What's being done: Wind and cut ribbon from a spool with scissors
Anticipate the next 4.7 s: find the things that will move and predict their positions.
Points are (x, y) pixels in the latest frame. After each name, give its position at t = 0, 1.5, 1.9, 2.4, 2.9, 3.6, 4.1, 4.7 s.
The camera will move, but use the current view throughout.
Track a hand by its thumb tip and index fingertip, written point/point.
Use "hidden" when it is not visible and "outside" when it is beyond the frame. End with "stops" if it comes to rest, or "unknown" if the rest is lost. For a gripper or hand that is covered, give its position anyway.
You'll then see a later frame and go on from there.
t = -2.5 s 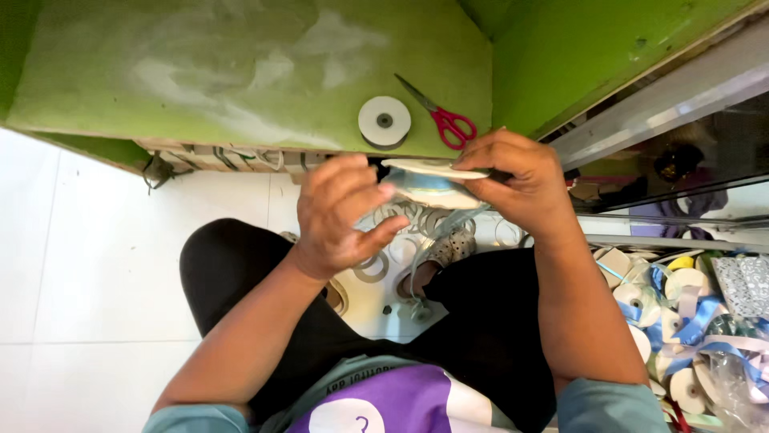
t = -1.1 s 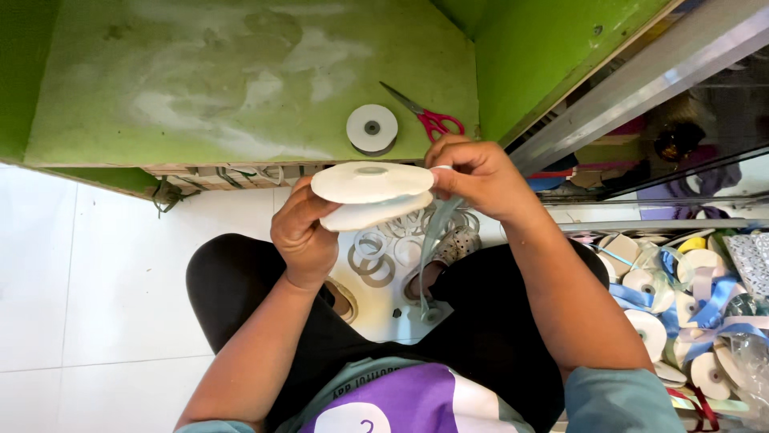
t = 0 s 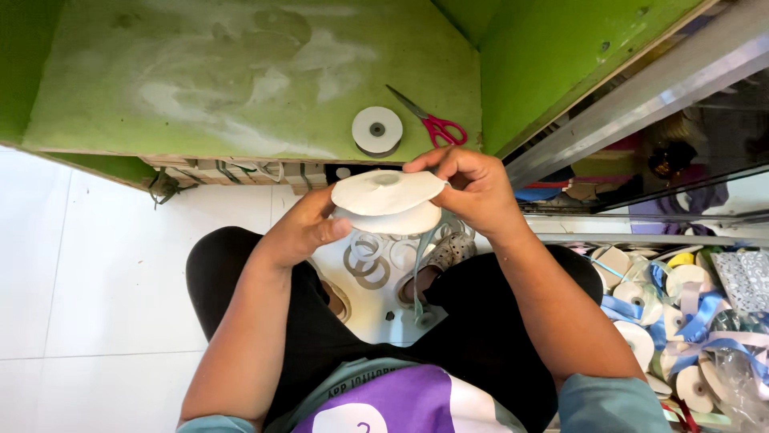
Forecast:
white cardboard ribbon spool: (388, 202) (389, 216) (371, 211) (377, 242) (382, 260) (393, 209) (384, 207) (367, 239)
pale blue-green ribbon: (425, 243) (395, 256) (404, 249) (409, 276) (409, 293) (420, 263) (426, 263) (447, 268)
left hand: (355, 224)/(378, 196) (374, 224)/(386, 200) (360, 221)/(382, 185) (370, 250)/(378, 213) (376, 261)/(401, 235) (390, 253)/(390, 202) (375, 235)/(371, 215) (351, 254)/(355, 252)
right hand: (420, 193)/(437, 191) (425, 219)/(407, 171) (408, 244)/(408, 217) (407, 254)/(404, 232) (398, 274)/(397, 259) (415, 219)/(412, 206) (424, 249)/(414, 213) (432, 251)/(432, 256)

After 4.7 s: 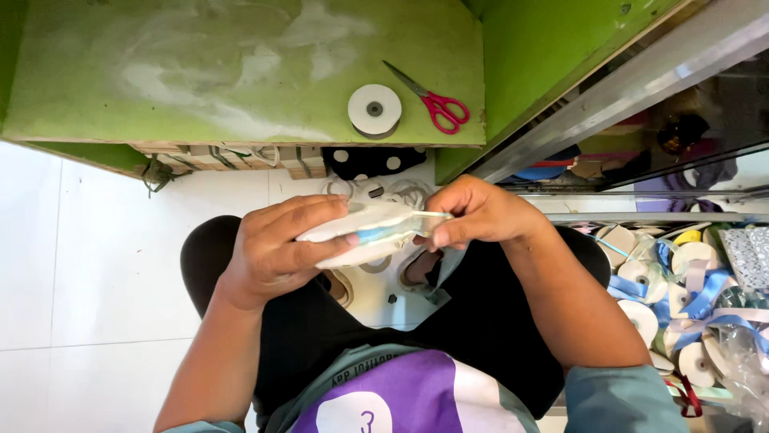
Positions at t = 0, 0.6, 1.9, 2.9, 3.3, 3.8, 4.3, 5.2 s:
white cardboard ribbon spool: (364, 232) (374, 263) (379, 213) (377, 206) (381, 184) (376, 187) (369, 191) (368, 219)
pale blue-green ribbon: (448, 259) (432, 272) (443, 243) (435, 231) (438, 224) (413, 235) (405, 231) (445, 248)
left hand: (348, 248)/(351, 246) (367, 282)/(363, 287) (379, 226)/(388, 196) (380, 226)/(373, 197) (390, 219)/(381, 173) (370, 161)/(376, 168) (371, 161)/(374, 161) (350, 236)/(355, 205)
right hand: (432, 241)/(433, 246) (412, 222)/(410, 231) (440, 216)/(437, 204) (419, 194)/(428, 196) (411, 190)/(428, 191) (393, 198)/(409, 199) (394, 196)/(409, 198) (423, 215)/(444, 219)

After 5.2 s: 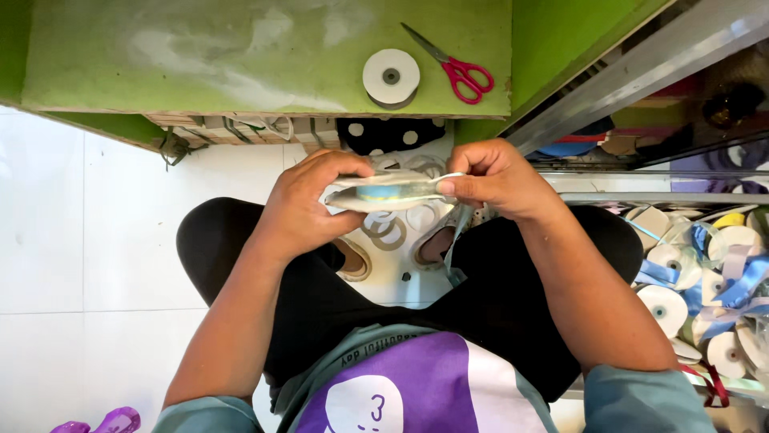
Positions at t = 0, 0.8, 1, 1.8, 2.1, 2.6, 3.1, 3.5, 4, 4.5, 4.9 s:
white cardboard ribbon spool: (381, 191) (406, 177) (398, 178) (409, 175) (398, 183) (419, 162) (426, 188) (410, 170) (428, 169) (432, 186) (419, 164)
pale blue-green ribbon: (461, 224) (454, 211) (470, 211) (458, 207) (466, 213) (468, 197) (447, 234) (467, 213) (457, 219) (462, 230) (464, 200)
left hand: (362, 208)/(367, 175) (401, 195)/(404, 150) (381, 193)/(391, 159) (408, 192)/(412, 142) (393, 200)/(393, 164) (412, 181)/(414, 134) (438, 209)/(425, 163) (409, 186)/(409, 147) (428, 188)/(412, 138) (439, 210)/(432, 162) (407, 179)/(416, 137)
right hand: (439, 188)/(461, 193) (434, 168)/(452, 172) (450, 169)/(475, 175) (432, 167)/(464, 166) (453, 170)/(479, 171) (446, 156)/(476, 155) (451, 172)/(461, 167) (452, 160)/(480, 157) (452, 157)/(481, 153) (459, 169)/(468, 162) (443, 155)/(470, 154)

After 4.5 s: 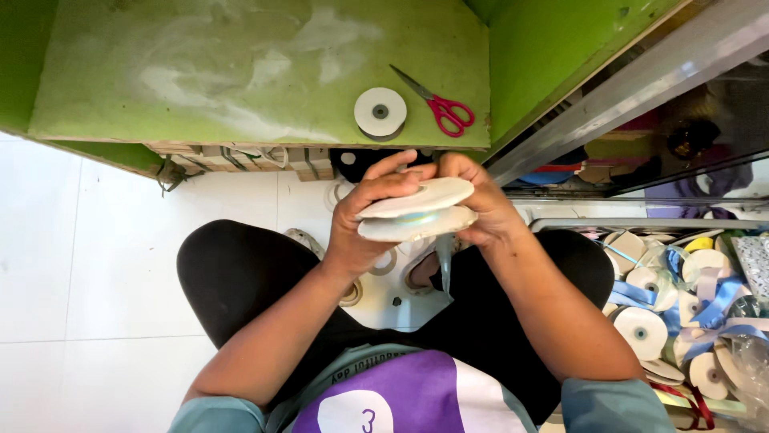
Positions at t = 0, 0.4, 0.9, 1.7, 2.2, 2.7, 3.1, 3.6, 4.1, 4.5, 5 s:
white cardboard ribbon spool: (416, 209) (404, 189) (390, 193) (404, 186) (396, 203) (406, 186) (402, 200) (402, 190) (402, 198) (423, 191) (391, 144)
pale blue-green ribbon: (445, 250) (446, 223) (468, 221) (455, 220) (449, 234) (448, 220) (449, 235) (443, 222) (438, 240) (444, 244) (467, 164)
left hand: (421, 230)/(414, 188) (393, 203)/(401, 165) (380, 206)/(388, 171) (402, 206)/(400, 171) (406, 220)/(396, 184) (406, 199)/(407, 162) (411, 220)/(400, 182) (400, 206)/(404, 166) (402, 229)/(398, 178) (415, 224)/(411, 176) (396, 171)/(385, 116)
right hand: (441, 194)/(450, 188) (426, 181)/(450, 181) (459, 185)/(478, 194) (435, 179)/(458, 184) (439, 189)/(457, 192) (427, 182)/(451, 183) (439, 186)/(458, 187) (423, 185)/(446, 186) (437, 182)/(451, 186) (444, 173)/(453, 170) (453, 112)/(470, 120)

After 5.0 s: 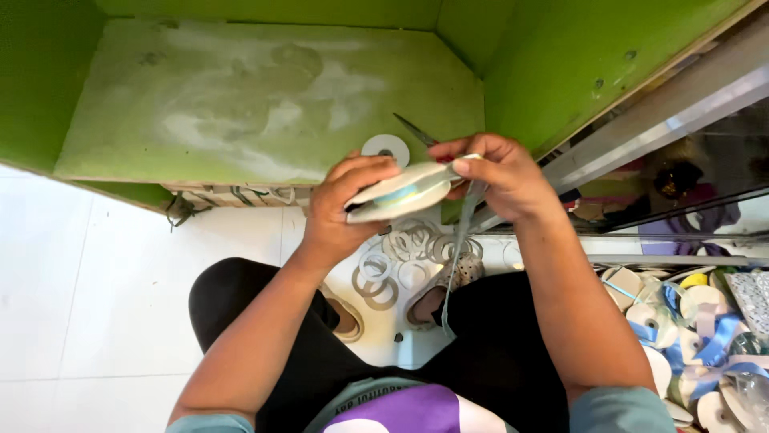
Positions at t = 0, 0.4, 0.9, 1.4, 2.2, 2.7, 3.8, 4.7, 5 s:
white cardboard ribbon spool: (400, 194) (417, 209) (407, 171) (421, 212) (411, 198) (413, 189) (418, 185) (416, 195) (407, 194)
pale blue-green ribbon: (469, 210) (423, 266) (462, 200) (420, 269) (452, 246) (450, 225) (466, 219) (433, 264) (450, 224)
left hand: (404, 219)/(395, 169) (425, 229)/(414, 182) (404, 188)/(400, 144) (423, 231)/(418, 182) (417, 217)/(408, 180) (417, 221)/(403, 167) (415, 210)/(406, 160) (420, 218)/(405, 173) (404, 215)/(403, 173)
right hand: (455, 164)/(470, 171) (444, 191)/(440, 195) (444, 156)/(466, 158) (447, 180)/(453, 179) (444, 179)/(460, 183) (439, 180)/(459, 182) (444, 175)/(467, 176) (435, 183)/(448, 184) (433, 189)/(453, 190)

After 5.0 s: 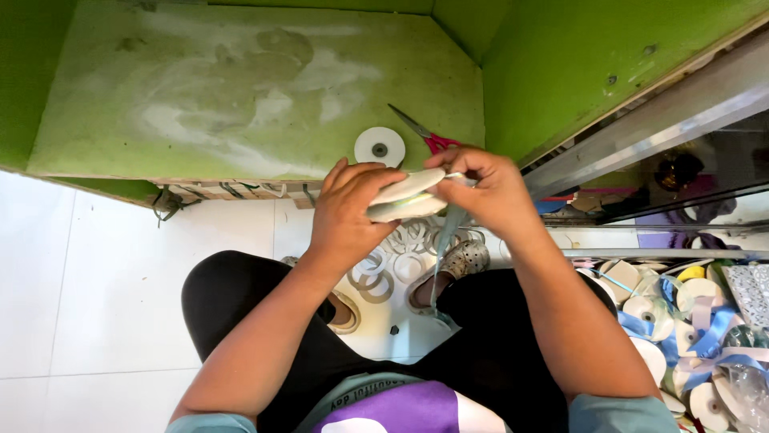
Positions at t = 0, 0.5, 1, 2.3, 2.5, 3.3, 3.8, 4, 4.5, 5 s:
white cardboard ribbon spool: (405, 195) (406, 208) (407, 200) (401, 193) (399, 193) (394, 208) (413, 191) (402, 200) (408, 220) (396, 207)
pale blue-green ribbon: (451, 226) (434, 270) (447, 230) (464, 218) (465, 222) (444, 239) (450, 221) (441, 228) (421, 272) (449, 233)
left hand: (402, 215)/(401, 173) (412, 226)/(398, 188) (406, 214)/(408, 175) (397, 206)/(394, 175) (395, 205)/(391, 176) (398, 225)/(386, 190) (408, 208)/(404, 174) (396, 216)/(399, 180) (410, 243)/(401, 201) (391, 226)/(395, 187)
right hand: (433, 189)/(453, 191) (428, 192)/(440, 194) (425, 192)/(445, 192) (439, 184)/(460, 192) (453, 187)/(474, 189) (445, 191)/(461, 191) (440, 179)/(464, 181) (431, 202)/(452, 197) (432, 196)/(435, 195) (436, 202)/(461, 199)

